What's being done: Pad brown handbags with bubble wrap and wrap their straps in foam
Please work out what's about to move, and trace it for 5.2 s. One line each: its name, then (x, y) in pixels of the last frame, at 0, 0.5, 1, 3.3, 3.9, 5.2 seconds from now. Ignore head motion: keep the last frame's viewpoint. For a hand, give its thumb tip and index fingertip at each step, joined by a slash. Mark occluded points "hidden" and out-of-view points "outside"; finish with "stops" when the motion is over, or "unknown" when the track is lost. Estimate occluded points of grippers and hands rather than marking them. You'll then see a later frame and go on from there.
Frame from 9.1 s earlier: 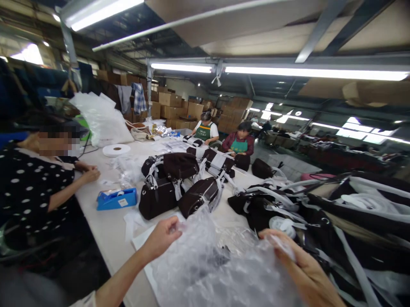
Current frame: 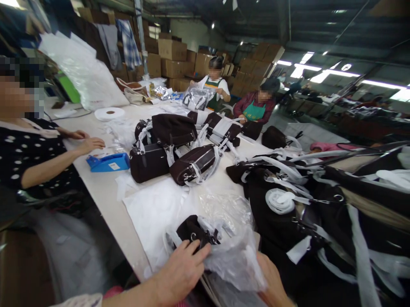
clear bubble wrap sheet: (236, 258) (210, 274) (225, 306) (212, 289) (198, 271) (213, 291)
brown handbag with foam-wrapped handles: (204, 247) (210, 257) (214, 278) (204, 268) (205, 266) (215, 273)
left hand: (205, 273)/(200, 272) (207, 293)/(197, 294) (203, 288)/(209, 259) unknown
right hand: (244, 264)/(239, 261) (213, 265)/(208, 270) outside/(209, 252) (218, 250)/(213, 245) (211, 258)/(206, 225) outside/(224, 289)

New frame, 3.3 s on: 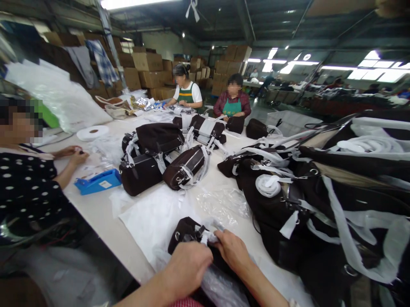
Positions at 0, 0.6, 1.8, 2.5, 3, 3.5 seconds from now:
clear bubble wrap sheet: (218, 281) (201, 268) (219, 284) (237, 274) (204, 255) hidden
brown handbag with foam-wrapped handles: (208, 264) (207, 262) (218, 265) (217, 265) (220, 266) (236, 276)
right hand: (219, 244)/(213, 240) (212, 252)/(204, 222) outside/(228, 279) (263, 297)/(257, 273) outside (325, 299)/(282, 282)

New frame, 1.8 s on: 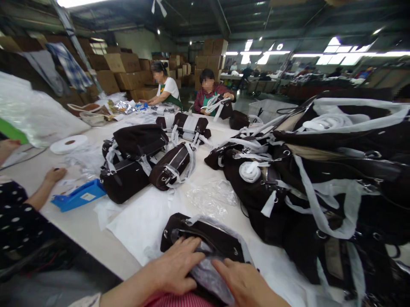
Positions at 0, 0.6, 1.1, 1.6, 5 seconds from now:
clear bubble wrap sheet: (208, 273) (224, 261) (193, 249) hidden hidden
brown handbag with foam-wrapped handles: (205, 256) (205, 255) (206, 256) (216, 262) (189, 268)
left hand: (194, 284)/(205, 257) (217, 255)/(222, 247) (242, 278)/(241, 278) (222, 256)/(227, 251) (162, 256)/(169, 263)
right hand: (227, 295)/(216, 266) (245, 276)/(240, 256) outside (289, 265)/(258, 259) (203, 240)/(198, 216)

